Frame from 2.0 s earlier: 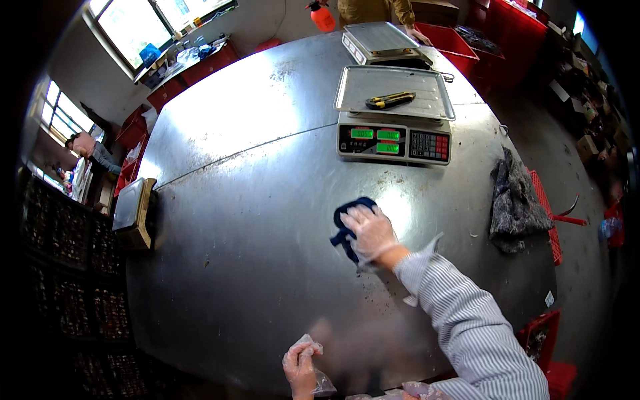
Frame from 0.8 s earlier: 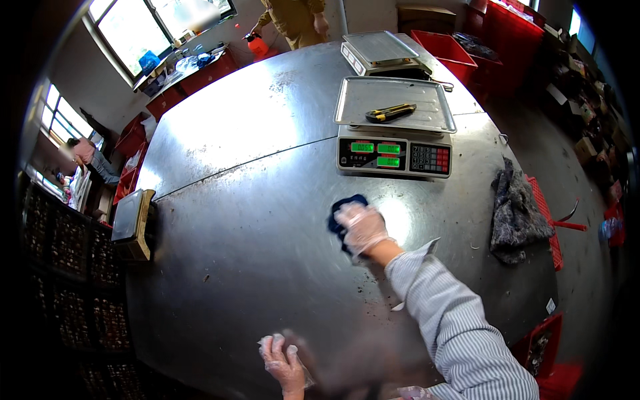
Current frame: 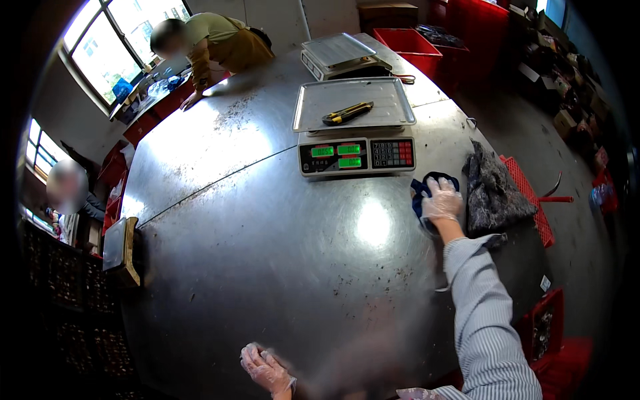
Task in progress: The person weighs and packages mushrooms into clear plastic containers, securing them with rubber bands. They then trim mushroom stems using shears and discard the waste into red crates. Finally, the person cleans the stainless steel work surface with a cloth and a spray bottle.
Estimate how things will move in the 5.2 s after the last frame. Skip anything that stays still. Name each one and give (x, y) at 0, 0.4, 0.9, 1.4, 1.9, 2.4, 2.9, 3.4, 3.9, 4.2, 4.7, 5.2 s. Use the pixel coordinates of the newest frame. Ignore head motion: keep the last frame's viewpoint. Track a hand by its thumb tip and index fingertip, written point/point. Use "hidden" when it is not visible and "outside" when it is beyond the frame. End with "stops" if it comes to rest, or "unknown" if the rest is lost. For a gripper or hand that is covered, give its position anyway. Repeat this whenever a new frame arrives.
blue cloth: (433, 197) (407, 339) (340, 320) (269, 264) (419, 240) (525, 291) (328, 308) (398, 291) (457, 219) (213, 349) (295, 211) (196, 393)
left hand: (266, 354)/(252, 348) (269, 358)/(254, 350) (267, 357)/(256, 349) (266, 356)/(251, 347) (257, 349)/(247, 338) (257, 352)/(248, 339) (256, 349)/(250, 339) (261, 348)/(255, 338) (267, 365)/(264, 352) (214, 387)/(208, 380) (183, 386)/(180, 382) (165, 394)/(161, 391)
right hand: (425, 195)/(430, 181) (407, 356)/(396, 342) (346, 340)/(329, 327) (275, 287)/(265, 277) (405, 251)/(408, 235) (530, 284)/(533, 278) (329, 327)/(317, 315) (396, 307)/(391, 294) (450, 215)/(455, 206) (223, 365)/(216, 359) (290, 210)/(295, 205) outside

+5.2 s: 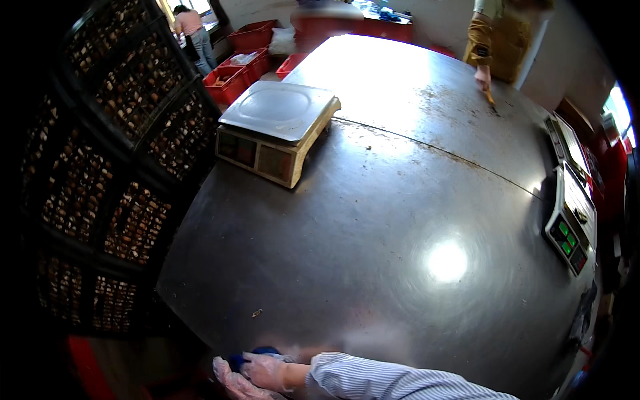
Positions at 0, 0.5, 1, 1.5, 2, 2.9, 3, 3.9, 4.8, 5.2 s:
blue cloth: (255, 358) (379, 327) (441, 342) (445, 299) (448, 294) (457, 314) (457, 314) (457, 314) (458, 320) (459, 343)
yellow and black utility knife: (581, 216) (581, 216) (581, 216) (589, 227) (596, 239) (522, 378) (499, 360) (517, 379) (530, 356) (546, 357)
left hand: (240, 374)/(228, 362) (380, 367)/(377, 350) (455, 349)/(449, 333) (459, 297)/(454, 283) (465, 294)/(460, 279) (505, 355)/(500, 342) (516, 375)/(520, 374) (523, 391)/(519, 388) (468, 331)/(461, 320) (480, 332)/(474, 322)
right hand: (257, 377)/(254, 376) (371, 356)/(366, 341) (557, 264)/(556, 260) (568, 197)/(567, 204) (594, 249)/(595, 241) outside/(516, 376) (491, 397)/(495, 370) (507, 394)/(500, 385) (531, 361)/(533, 349) (541, 366)/(549, 357)

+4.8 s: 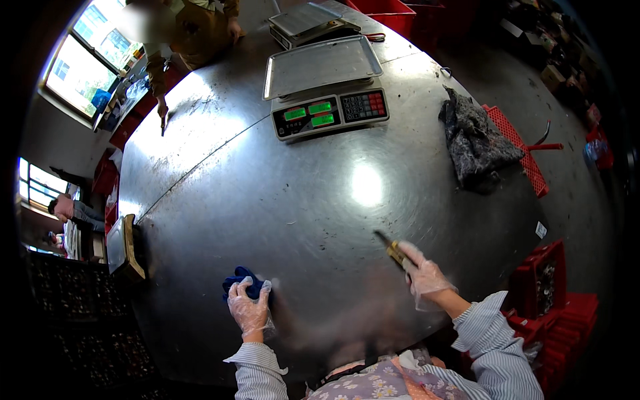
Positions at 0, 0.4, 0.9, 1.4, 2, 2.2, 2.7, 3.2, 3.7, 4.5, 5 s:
blue cloth: (245, 286) (251, 304) stops
yellow and black utility knife: (398, 255) (431, 239) (419, 254) (483, 246) (497, 208) (472, 167) stops
grey mottled rag: (475, 143) (475, 143) (475, 143) (366, 215) (355, 173) (404, 249) (403, 235) (307, 198) (317, 219) (335, 243) (302, 198)
left hand: (265, 287)/(248, 284) (260, 286)/(246, 282) (478, 163)/(476, 127) (351, 254)/(351, 240) (350, 213)/(355, 195) (406, 296)/(415, 275) (393, 276)/(402, 260) (300, 217)/(297, 197) (316, 243)/(307, 222) (338, 291)/(325, 266) (311, 232)/(293, 208)
right hand: (406, 259)/(403, 241) (434, 252)/(441, 234) (425, 274)/(411, 257) (483, 266)/(488, 244) (497, 221)/(500, 203) (475, 180)/(478, 161) (400, 273)/(387, 238) (319, 205)/(312, 194) (325, 229)/(319, 220) (346, 265)/(335, 258) (305, 215)/(299, 202)

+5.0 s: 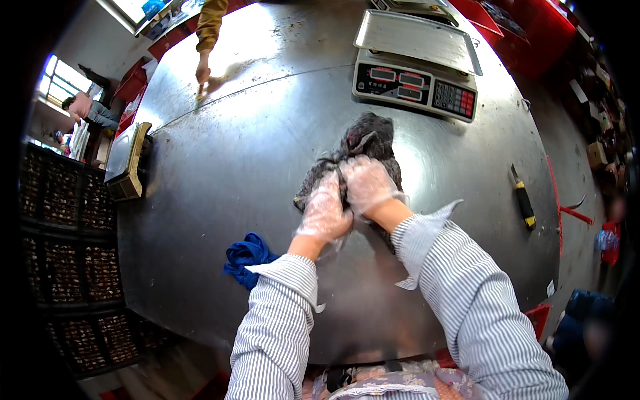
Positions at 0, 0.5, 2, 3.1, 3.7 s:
blue cloth: (249, 260) (249, 260) (260, 266) (163, 275) (162, 248)
grey mottled rag: (355, 168) (451, 246) (307, 163) (274, 197) (215, 127)
left hand: (352, 207)/(340, 174) (444, 283)/(449, 249) (261, 251)/(240, 242) (172, 271)/(159, 260) (168, 243)/(163, 234)
right hand: (350, 186)/(347, 170) (452, 274)/(457, 243) (308, 174)/(301, 163) (277, 220)/(266, 195) (214, 131)/(214, 123)

